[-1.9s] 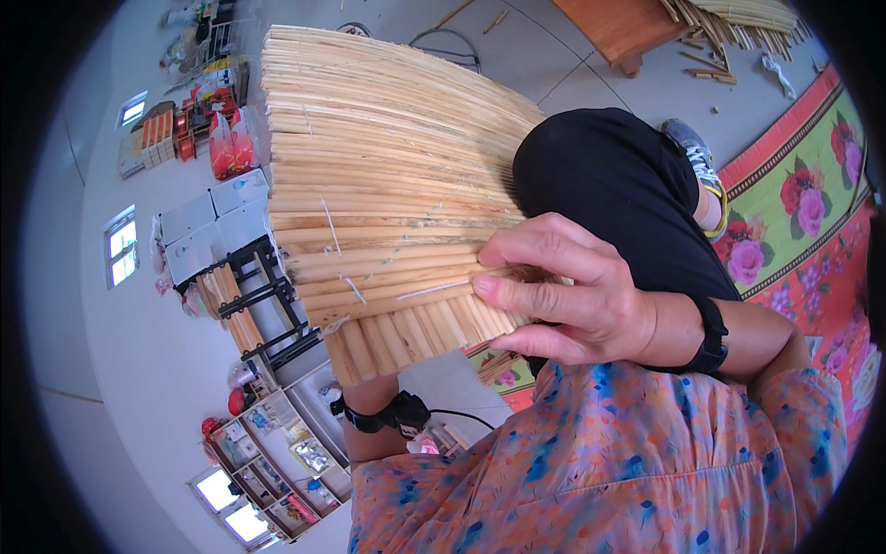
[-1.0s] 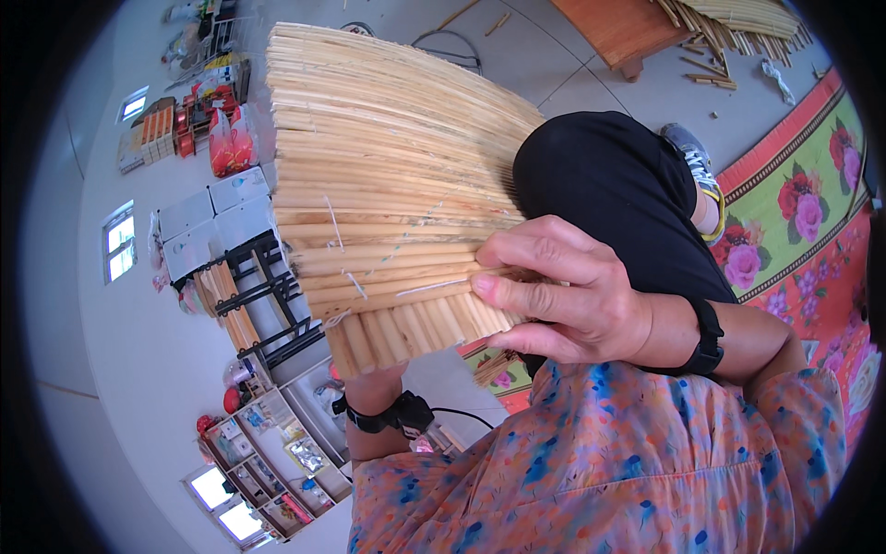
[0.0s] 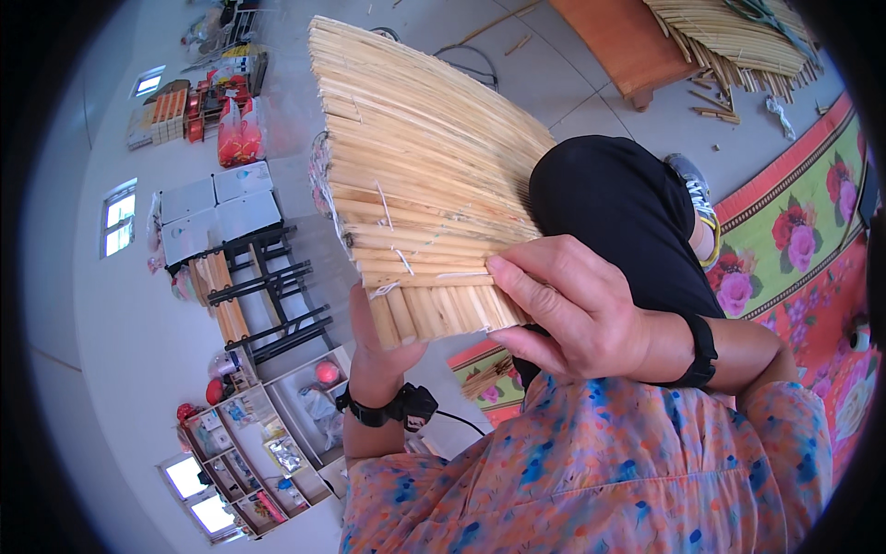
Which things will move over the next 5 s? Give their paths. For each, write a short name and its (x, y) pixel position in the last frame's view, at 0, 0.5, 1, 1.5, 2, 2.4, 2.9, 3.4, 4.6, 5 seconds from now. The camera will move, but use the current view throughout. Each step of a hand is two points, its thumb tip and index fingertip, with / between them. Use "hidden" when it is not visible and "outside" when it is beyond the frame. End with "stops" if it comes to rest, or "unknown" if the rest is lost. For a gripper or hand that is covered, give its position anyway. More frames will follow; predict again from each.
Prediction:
square straw stalk mat: (422, 173) (426, 174) (423, 177) (420, 176) (414, 195) (430, 227) (326, 275) (408, 220) (451, 216) (445, 234)
needle with white thread: (461, 274) (467, 276) (474, 283) (489, 278) (481, 273) hidden hidden hidden hidden hidden
left hand: (430, 317)/(385, 270) (426, 323)/(387, 272) (452, 307)/(437, 280) (467, 305)/(456, 273) (298, 213)/(299, 167) (348, 280)/(323, 202) (394, 402)/(363, 364) (466, 317)/(455, 290) (470, 321)/(464, 301) (517, 304)/(503, 282)
right hand: (509, 330)/(502, 263) (505, 317)/(508, 262) (505, 317)/(501, 274) (508, 315)/(492, 273) (499, 310)/(479, 277) (468, 341)/(440, 321) (462, 377)/(427, 377) (542, 258)/(534, 232) (541, 249)/(548, 249) (544, 235)/(545, 242)

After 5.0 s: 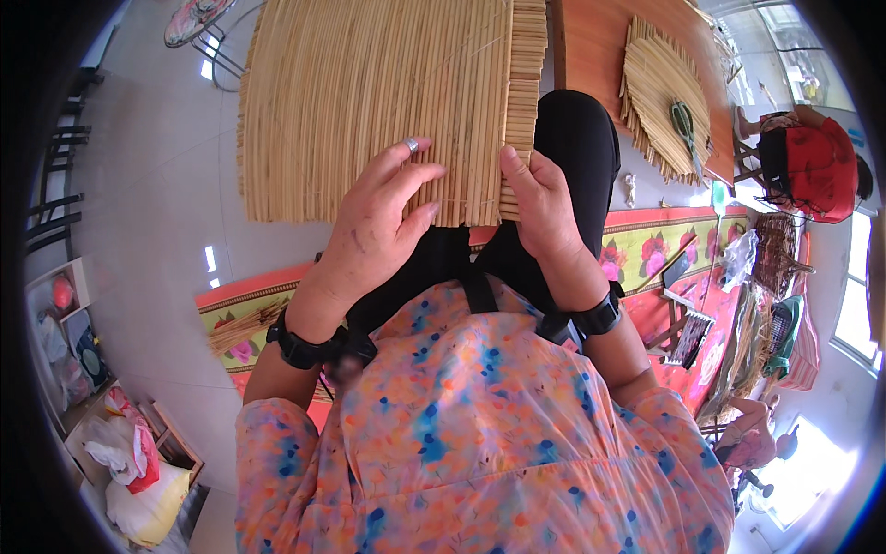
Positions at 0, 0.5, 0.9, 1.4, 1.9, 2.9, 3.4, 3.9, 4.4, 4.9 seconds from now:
left hand: (431, 205)/(437, 170) (438, 212)/(445, 171) (443, 208)/(440, 189) (440, 187)/(441, 167) (482, 227)/(487, 191) (468, 221)/(478, 191) (469, 207)/(475, 142) (475, 212)/(485, 162) (488, 209)/(482, 191) (470, 165)/(472, 150)
right hand: (507, 146)/(482, 157) (508, 144)/(481, 149) (509, 144)/(481, 147) (502, 145)/(480, 157) (497, 144)/(480, 166) (494, 146)/(478, 166) (501, 172)/(483, 173) (514, 172)/(491, 172) (507, 174)/(486, 176) (489, 181)/(482, 184)

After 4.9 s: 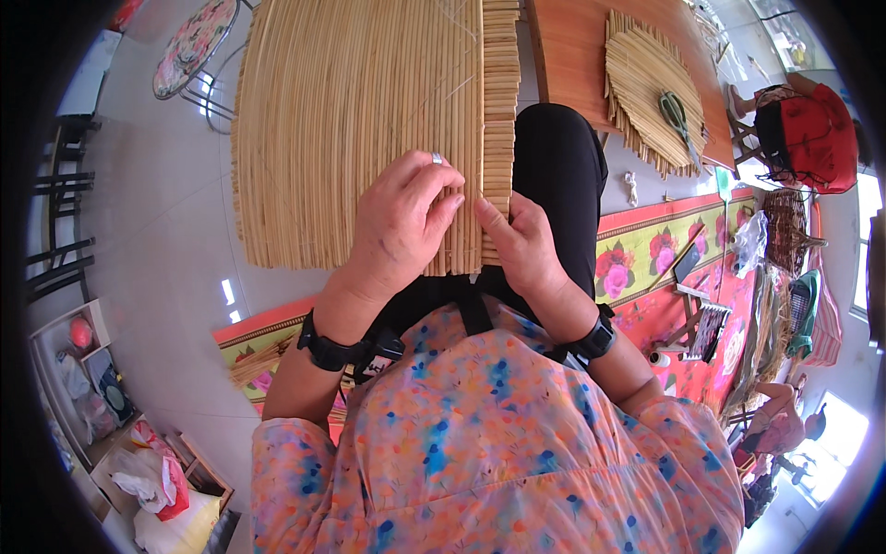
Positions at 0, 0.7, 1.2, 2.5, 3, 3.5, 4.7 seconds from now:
square straw stalk mat: (374, 114) (367, 115) (367, 111) (363, 104) (356, 140) (344, 119) (370, 97)
yellow-green handled pliers: (321, 298) (321, 298) (321, 298) (321, 298) (321, 298) (294, 321) (402, 222)
left hand: (454, 195)/(453, 181) (446, 212)/(458, 184) (447, 210)/(465, 183) (391, 180)/(387, 163) (328, 318)/(317, 309) (350, 321)/(341, 323) (340, 270)/(336, 249)
right hand: (477, 207)/(472, 209) (480, 205)/(469, 204) (479, 210)/(470, 204) (483, 213)/(481, 209) (492, 209)/(485, 196) (481, 221)/(472, 212) (465, 212)/(454, 206)

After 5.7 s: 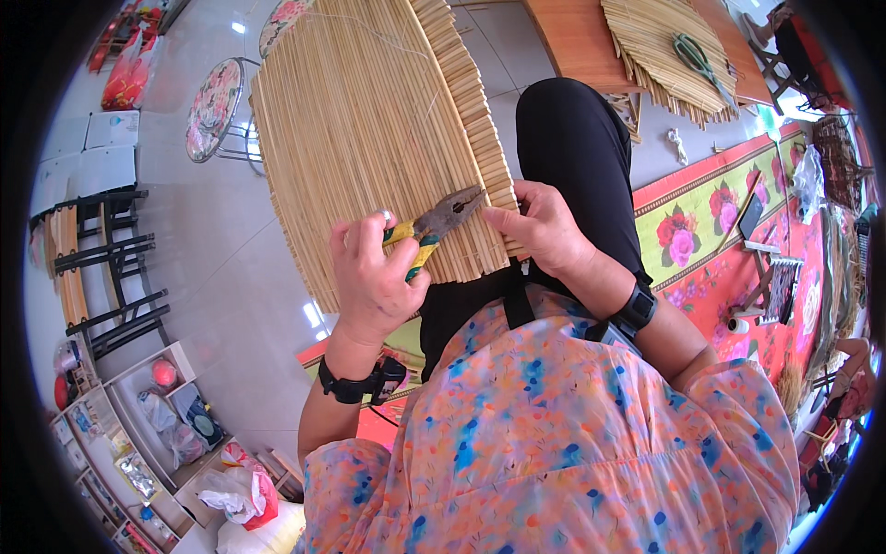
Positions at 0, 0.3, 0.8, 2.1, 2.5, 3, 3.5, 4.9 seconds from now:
square straw stalk mat: (381, 138) (379, 139) (375, 143) (371, 125) (379, 168) (375, 169) (363, 176) (386, 125)
yellow-green handled pliers: (426, 231) (430, 231) (430, 232) (394, 285) (265, 348) (388, 327) (404, 333) (404, 333)
needle with white thread: hidden hidden (492, 193) (464, 156) (478, 169) (479, 172) (446, 191) (466, 190)
left hand: (409, 265)/(402, 255) (411, 259)/(406, 254) (425, 261)/(415, 236) (378, 289)/(372, 206) (299, 344)/(265, 320) (412, 326)/(385, 315) (353, 335)/(334, 339) (464, 161)/(455, 172)
right hand: (483, 209)/(477, 207) (485, 208)/(480, 207) (488, 202)/(486, 206) (495, 185)/(497, 187) (514, 177)/(511, 178) (517, 180)/(511, 174) (506, 186)/(501, 183) (498, 187)/(507, 190)

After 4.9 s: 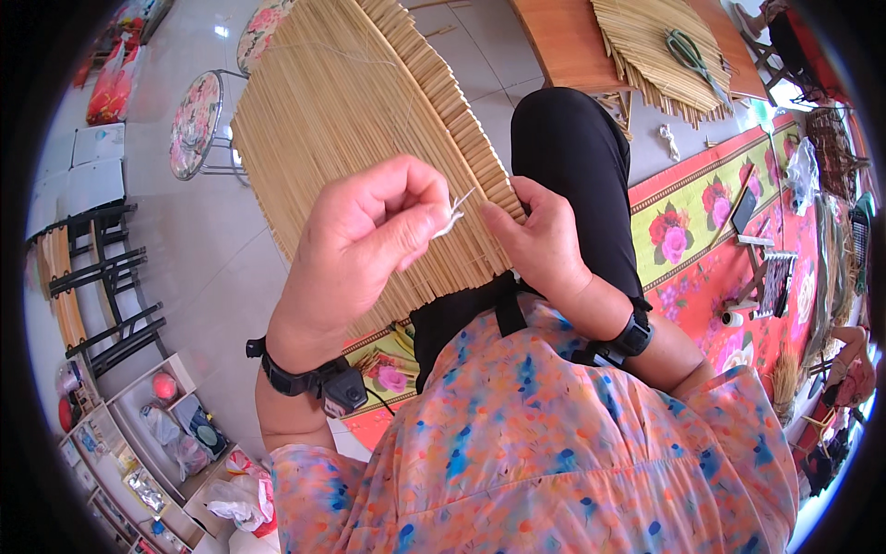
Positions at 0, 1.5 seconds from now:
square straw stalk mat: (367, 145) (329, 150)
needle with white thread: (451, 216) (406, 246)
left hand: (446, 203)/(438, 211) (242, 263)/(256, 249)
right hand: (485, 206)/(494, 207) (498, 233)/(486, 210)

